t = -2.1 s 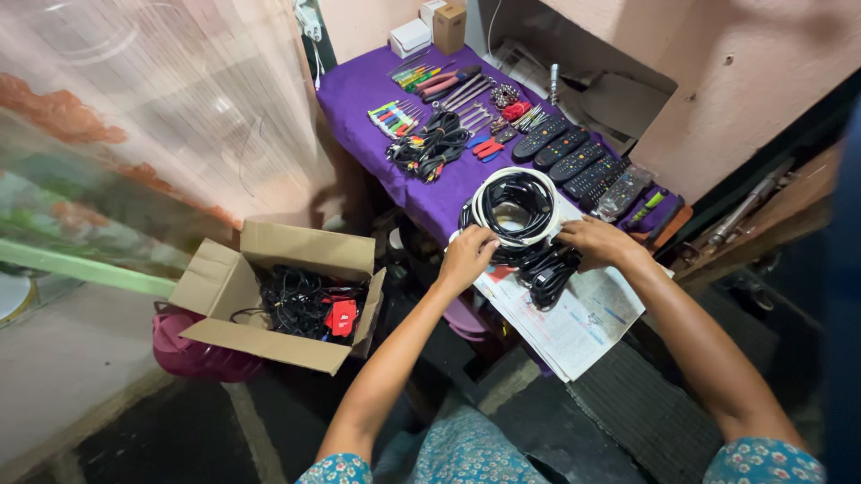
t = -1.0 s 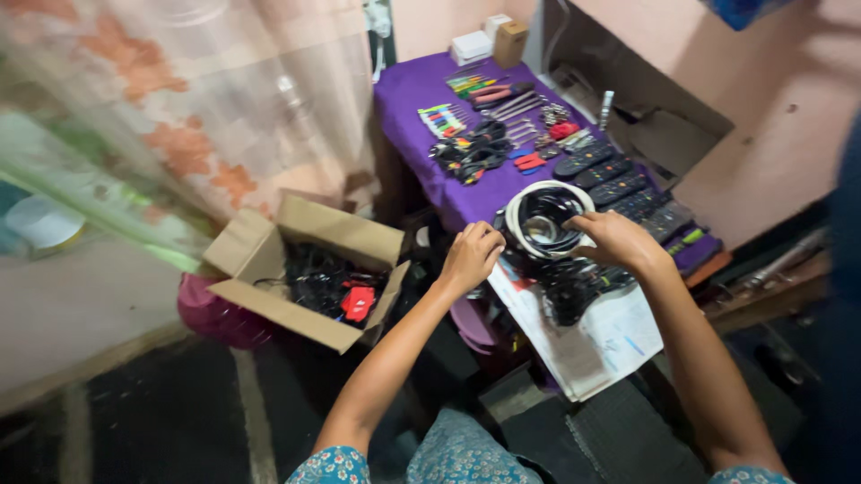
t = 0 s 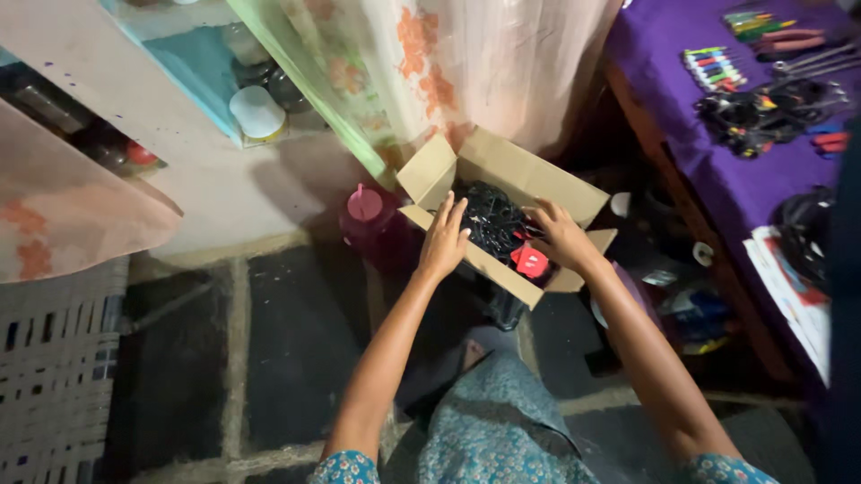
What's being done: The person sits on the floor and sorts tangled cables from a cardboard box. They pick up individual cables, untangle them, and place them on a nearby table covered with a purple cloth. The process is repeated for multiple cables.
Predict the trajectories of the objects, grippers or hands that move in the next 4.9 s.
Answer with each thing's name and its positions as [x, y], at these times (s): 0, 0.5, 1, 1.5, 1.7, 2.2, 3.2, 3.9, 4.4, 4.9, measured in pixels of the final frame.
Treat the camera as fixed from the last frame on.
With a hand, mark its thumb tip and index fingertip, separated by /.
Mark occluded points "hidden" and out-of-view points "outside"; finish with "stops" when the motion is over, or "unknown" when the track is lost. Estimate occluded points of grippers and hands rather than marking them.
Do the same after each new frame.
thin black cable: hidden hidden hidden [503, 209] [517, 189] [543, 163] [572, 144] [633, 102] [643, 133] [632, 123]
left hand: [468, 232]/[462, 199] [447, 220]/[449, 188] [442, 225]/[441, 201] [459, 213]/[459, 196] [482, 196]/[484, 178] [540, 178]/[551, 166] [575, 90]/[608, 97] [564, 135]/[564, 73] [652, 139]/[646, 122] [573, 80]/[564, 82]
right hand: [531, 243]/[524, 209] [495, 224]/[493, 196] [477, 228]/[478, 210] [499, 210]/[504, 199] [518, 188]/[516, 184] [552, 135]/[548, 129] [556, 164]/[558, 153] [642, 128]/[640, 113] [638, 158]/[650, 138] [656, 193]/[650, 200]

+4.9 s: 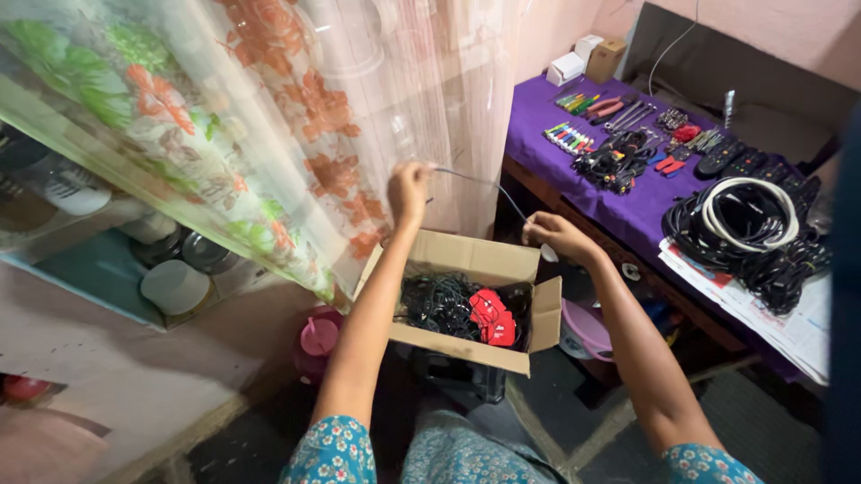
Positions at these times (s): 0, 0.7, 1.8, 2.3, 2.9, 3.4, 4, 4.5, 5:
thin black cable: [484, 183] [511, 182] [533, 227] [538, 202] [517, 202] [540, 186] [567, 193] [531, 177] [628, 147]
left hand: [426, 166]/[421, 169] [518, 210]/[503, 178] [477, 202]/[476, 195] [527, 182]/[528, 170] [514, 163]/[510, 137] [525, 192]/[520, 170] [491, 173]/[492, 178] [526, 140]/[526, 150] [519, 263]/[521, 263]
right hand: [528, 229]/[527, 236] [551, 150]/[538, 165] [583, 178]/[577, 189] [553, 178]/[541, 182] [508, 210]/[500, 200] [554, 172]/[541, 179] [568, 183]/[562, 185] [522, 194]/[518, 184] [621, 143]/[613, 154]

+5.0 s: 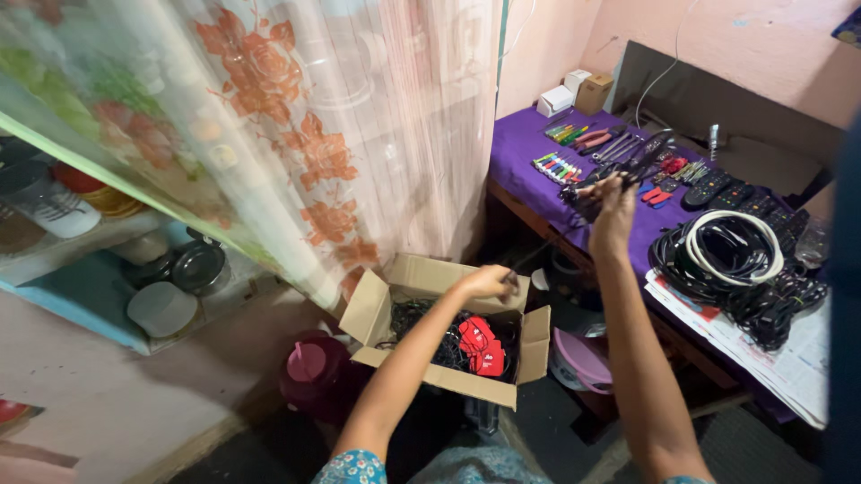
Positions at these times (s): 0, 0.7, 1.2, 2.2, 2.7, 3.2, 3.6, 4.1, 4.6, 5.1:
thin black cable: [622, 177] [545, 222] [537, 214] [558, 265] [598, 293] [630, 290] [564, 282] [411, 304] [387, 299] [372, 309]
left hand: [517, 290]/[519, 289] [515, 199]/[519, 210] [525, 187]/[537, 183] [578, 279]/[571, 266] [603, 303]/[601, 288] [623, 306]/[620, 297] [545, 315]/[541, 290] [412, 328]/[406, 325] [388, 317]/[381, 308] [375, 321]/[372, 314]
right hand: [615, 176]/[607, 186] [553, 233]/[540, 238] [538, 237]/[532, 221] [565, 298]/[563, 279] [635, 347]/[624, 312] [649, 292]/[639, 261] [573, 272]/[573, 255] [457, 284]/[448, 278] [459, 314]/[465, 311] [427, 346]/[445, 306]

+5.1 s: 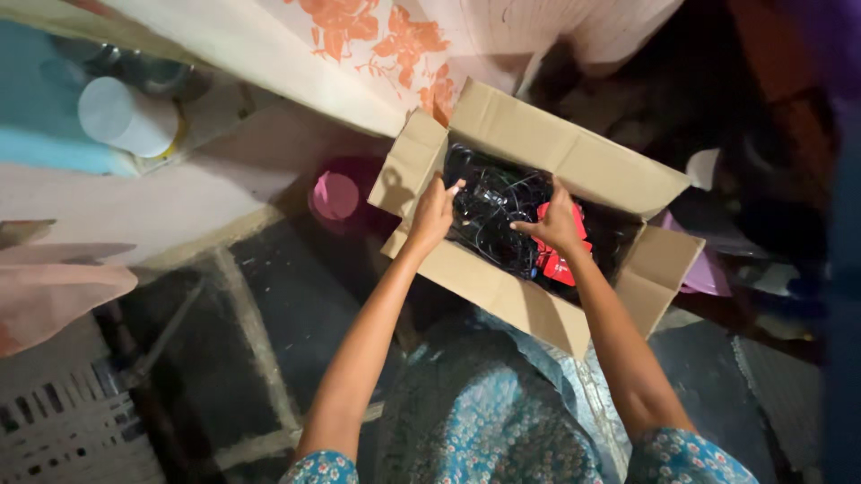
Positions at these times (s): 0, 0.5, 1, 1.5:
thin black cable: [453, 168] [469, 162] [477, 181] [477, 182]
tangled bunch of black cables: [500, 212] [500, 210] [505, 210] [556, 205]
right hand: [513, 225]/[558, 175] [507, 234]/[525, 195] [509, 239]/[528, 214] [584, 225]/[602, 209]

